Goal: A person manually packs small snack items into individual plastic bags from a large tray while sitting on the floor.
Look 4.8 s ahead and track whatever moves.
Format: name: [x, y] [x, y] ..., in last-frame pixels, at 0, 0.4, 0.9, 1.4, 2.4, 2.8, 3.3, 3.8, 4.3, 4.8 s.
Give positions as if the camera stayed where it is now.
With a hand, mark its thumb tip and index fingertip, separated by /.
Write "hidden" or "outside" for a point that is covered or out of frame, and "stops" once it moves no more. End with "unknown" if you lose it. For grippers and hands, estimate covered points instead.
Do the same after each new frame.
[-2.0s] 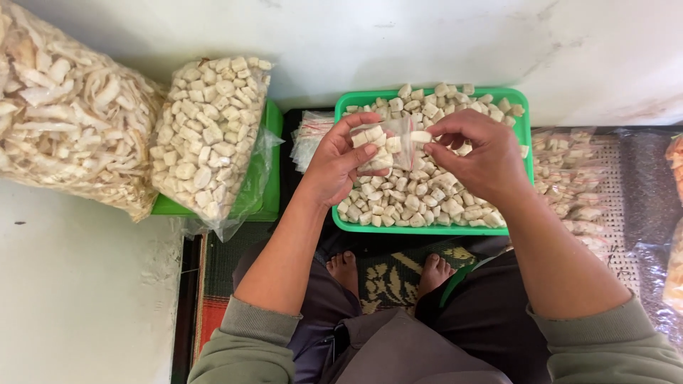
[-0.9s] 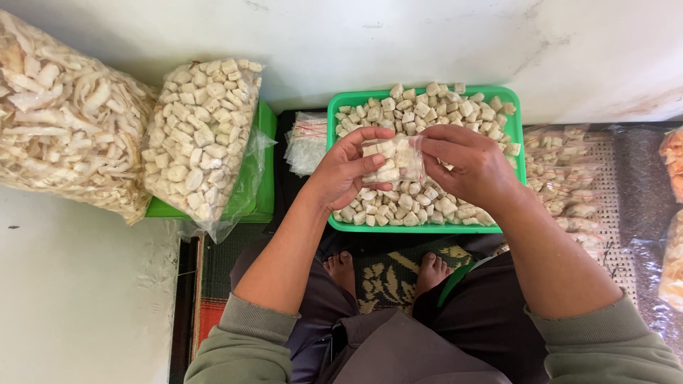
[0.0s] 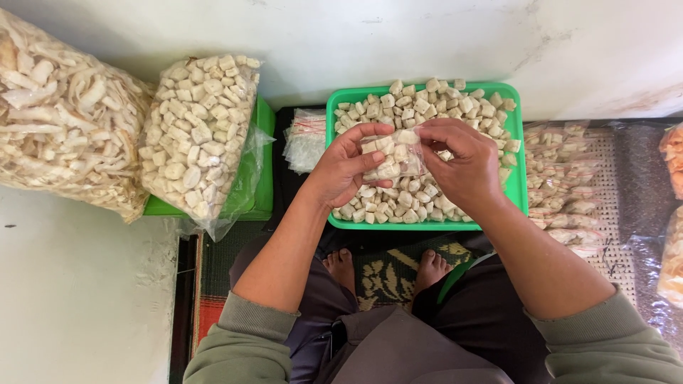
small zip bag of snack cubes: [392, 155] [390, 155] [390, 152] [389, 152] [345, 135] [352, 134] [348, 132] stops
left hand: [382, 155]/[386, 130] [381, 154]/[384, 129] [381, 152]/[383, 125] [381, 154]/[382, 125] [337, 144]/[332, 112] [344, 143]/[340, 110] [344, 139]/[338, 110] stops
right hand: [416, 142]/[421, 132] [417, 140]/[420, 138] [423, 141]/[420, 137] [423, 136]/[420, 132] [363, 193]/[360, 190] [368, 196]/[367, 188] [364, 192]/[366, 184] [366, 198]/[371, 184] [357, 203]/[356, 190] [361, 202]/[355, 197]

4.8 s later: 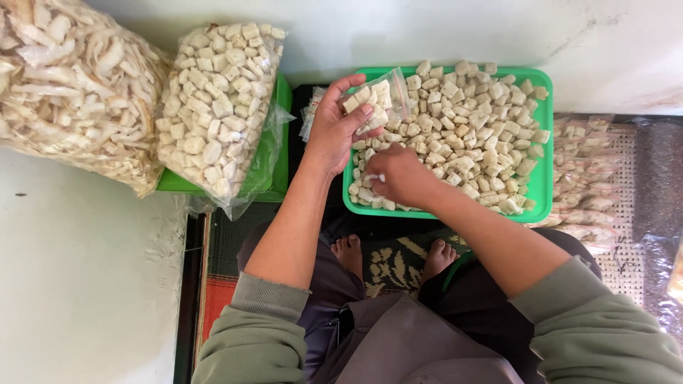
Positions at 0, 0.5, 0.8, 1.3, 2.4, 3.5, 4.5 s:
small zip bag of snack cubes: [375, 103] [399, 114] [405, 121] [405, 123] [399, 116] [404, 123] [391, 113]
pale snack cube: [380, 178] [440, 121] [429, 133] hidden hidden hidden hidden
left hand: [370, 110]/[362, 79] [396, 118]/[390, 83] [402, 123]/[398, 88] [401, 125]/[397, 91] [395, 119]/[387, 87] [398, 124]/[393, 92] [383, 115]/[378, 84]
right hand: [379, 183]/[373, 178] [440, 121]/[448, 115] [432, 133]/[438, 129] [432, 135]/[433, 135] [422, 134]/[430, 124] [436, 141]/[432, 133] [406, 154]/[410, 154]

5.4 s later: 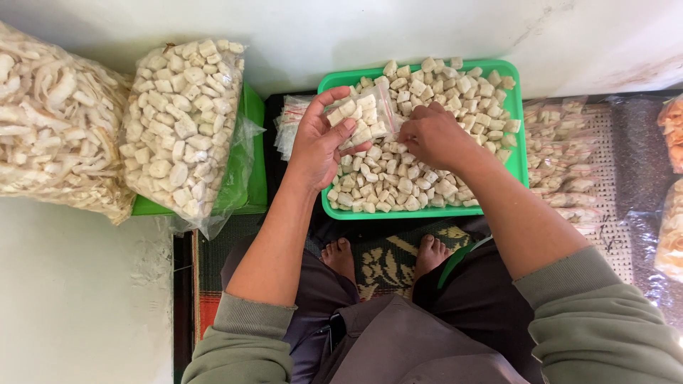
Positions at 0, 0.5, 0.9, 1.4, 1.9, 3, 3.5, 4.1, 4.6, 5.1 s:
small zip bag of snack cubes: [361, 117] [358, 117] [363, 117] [383, 129] [392, 133] [400, 147] [394, 156] [399, 163] [399, 164] [403, 158]
left hand: [355, 121]/[345, 90] [353, 120]/[344, 89] [356, 120]/[346, 90] [375, 130]/[370, 100] [386, 134]/[383, 104] [402, 147]/[390, 116] [398, 138]/[391, 130] [400, 140]/[398, 136] [393, 132]/[395, 134] [391, 121]/[411, 127]
right hand: [410, 144]/[406, 142] [400, 152]/[405, 144] [408, 149]/[404, 141] [426, 128]/[433, 113] [421, 134]/[427, 123] [422, 144]/[419, 136] [414, 142]/[413, 130] [417, 150]/[417, 143] [439, 138]/[415, 139] [425, 147]/[426, 149]

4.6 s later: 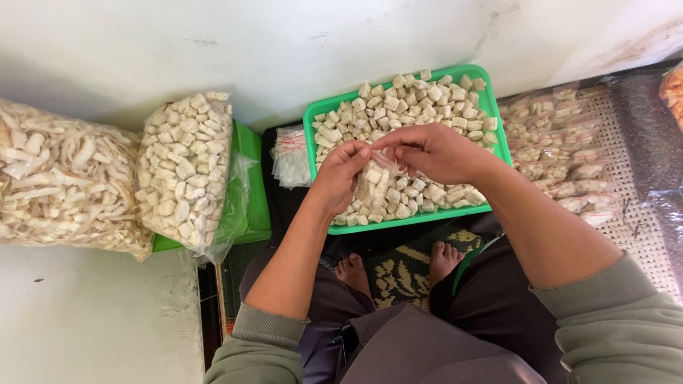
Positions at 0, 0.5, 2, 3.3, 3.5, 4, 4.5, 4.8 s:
small zip bag of snack cubes: [376, 179] [378, 173] [581, 200] [542, 218] [543, 218] hidden hidden hidden
left hand: [368, 151]/[370, 152] [363, 141]/[385, 144] [327, 162]/[328, 151] [326, 167]/[326, 156] [329, 167]/[327, 155] [336, 148]/[337, 138] [325, 146]/[324, 139] [319, 144]/[320, 130]
right hand: [405, 151]/[383, 155] [394, 160]/[397, 162] [590, 195]/[588, 195] [545, 212]/[541, 209] [550, 212]/[544, 204] [566, 196]/[567, 189] [393, 175]/[390, 168] [373, 189]/[370, 185]

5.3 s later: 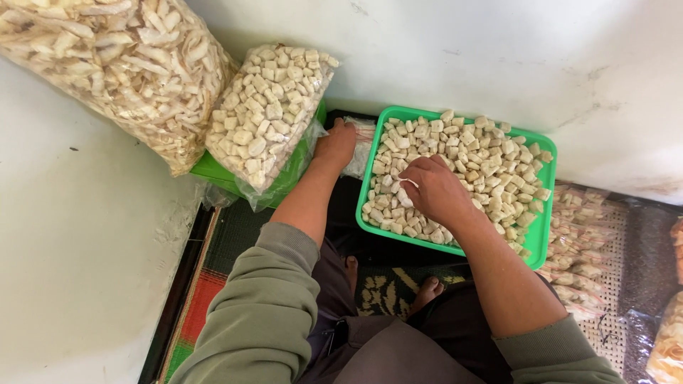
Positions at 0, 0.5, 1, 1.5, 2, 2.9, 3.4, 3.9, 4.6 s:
small clear zip bag: hidden [361, 154] [394, 166] [428, 151] [432, 149] [428, 149] [431, 154] [440, 164] [447, 150]
left hand: [348, 134]/[345, 129] [355, 140]/[351, 144] [384, 151]/[388, 143] [434, 151]/[422, 133] [445, 153]/[428, 128] [440, 155]/[424, 131] [441, 162]/[427, 136] [442, 175]/[437, 141] [410, 145]/[399, 123]
right hand: [404, 185]/[403, 181] [409, 171]/[404, 166] [410, 154]/[408, 142] [452, 157]/[453, 149] [449, 159]/[449, 155] [451, 159]/[450, 158] [445, 170]/[445, 160] [457, 161]/[458, 162] [452, 166]/[452, 158]

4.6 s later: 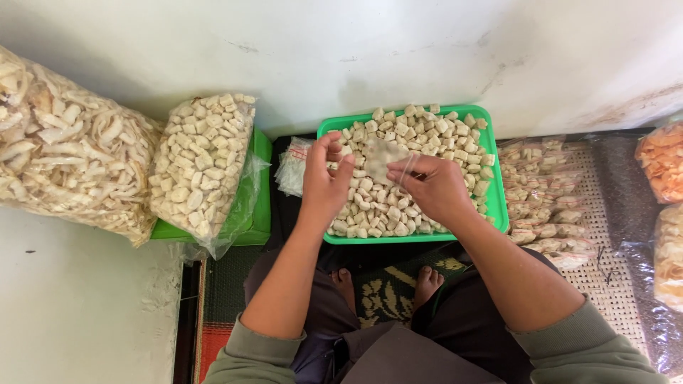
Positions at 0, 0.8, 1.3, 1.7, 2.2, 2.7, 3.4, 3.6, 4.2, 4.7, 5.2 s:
small clear zip bag: [388, 162] [388, 183] [375, 179] [376, 182] [374, 172] [377, 168] [391, 176] [389, 174] [389, 150] [393, 164] [396, 169]
pale snack cube: hidden hidden hidden hidden [447, 124] [421, 145] [405, 151] [400, 152] [386, 158] [376, 175] [371, 179]
left hand: [351, 159]/[340, 137] [391, 203]/[396, 160] [384, 199]/[379, 163] [382, 201]/[383, 164] [390, 193]/[375, 152] [390, 188]/[376, 148] [400, 191]/[394, 152] [397, 186]/[391, 150] [371, 156]/[372, 145] [369, 152]/[381, 151] [374, 157]/[384, 158]
right hand: [395, 177]/[393, 169] [385, 194]/[383, 186] [382, 203]/[384, 184] [393, 184]/[388, 183] [447, 132]/[449, 119] [423, 157]/[421, 138] [396, 186]/[402, 170] [398, 190]/[400, 174] [407, 163]/[404, 156] [393, 188]/[392, 175] [405, 189]/[387, 180]

